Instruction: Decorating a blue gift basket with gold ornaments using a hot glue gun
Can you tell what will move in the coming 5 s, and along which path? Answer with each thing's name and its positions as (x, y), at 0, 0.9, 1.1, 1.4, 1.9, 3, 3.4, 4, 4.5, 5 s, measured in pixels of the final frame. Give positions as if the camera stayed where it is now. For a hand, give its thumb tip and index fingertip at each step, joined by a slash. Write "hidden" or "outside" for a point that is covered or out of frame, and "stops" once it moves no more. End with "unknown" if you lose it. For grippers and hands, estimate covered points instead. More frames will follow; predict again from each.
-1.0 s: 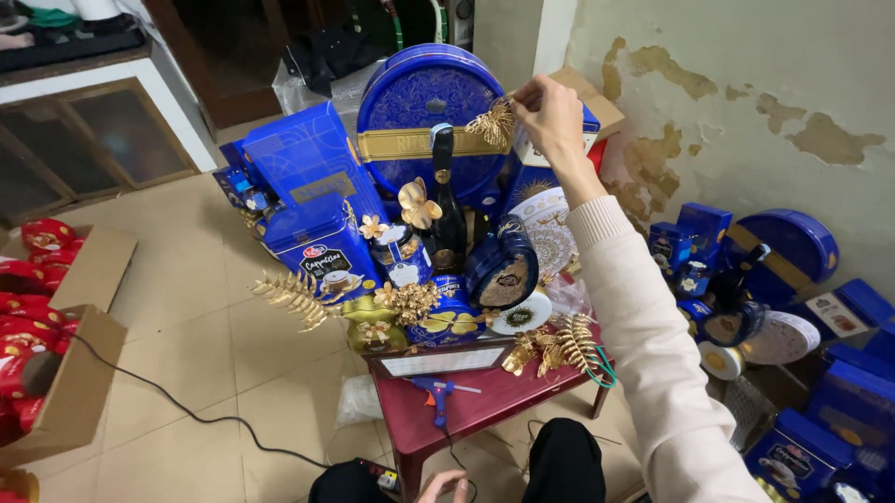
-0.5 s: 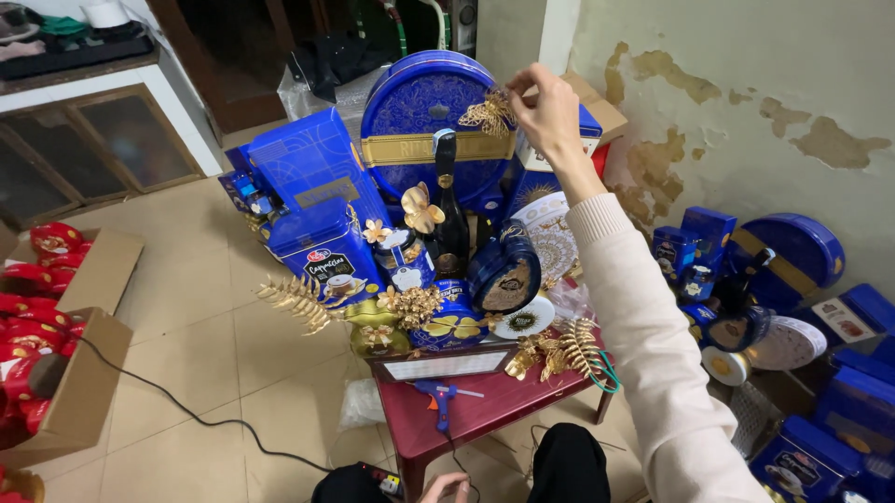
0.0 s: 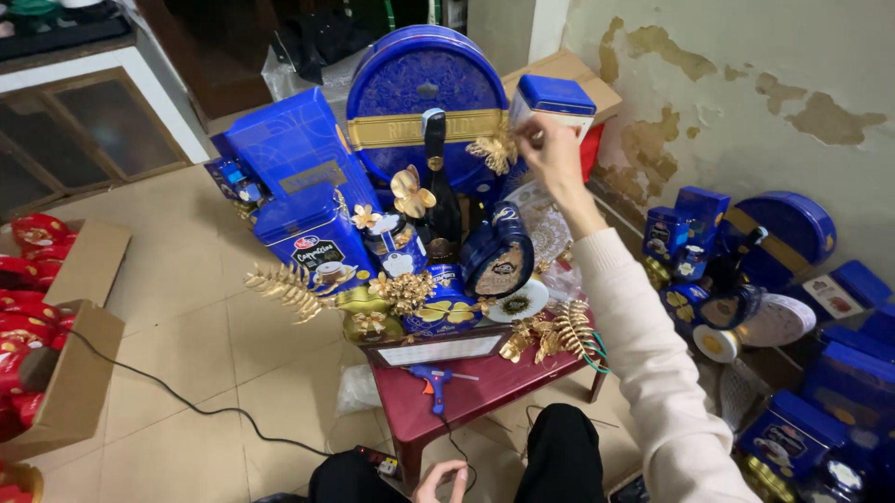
gold butterfly-shaped ornament: (491, 149) (487, 167) (487, 167) (492, 162) (505, 129) (498, 127) (486, 171) (467, 174) (464, 169) (486, 258)
left hand: (462, 468)/(465, 464) (467, 470)/(472, 468) (465, 470)/(469, 467) (466, 469)/(469, 467) (466, 468)/(471, 467) (465, 468)/(469, 465) (468, 470)/(471, 466) (467, 468)/(470, 465) (467, 468)/(471, 465) (455, 444)/(459, 437)
right hand: (516, 137)/(514, 135) (509, 162)/(511, 158) (510, 162)/(511, 157) (515, 157)/(517, 153) (530, 130)/(533, 124) (524, 112)/(526, 107) (508, 167)/(511, 162) (487, 176)/(490, 170) (478, 180)/(493, 164) (508, 277)/(516, 254)

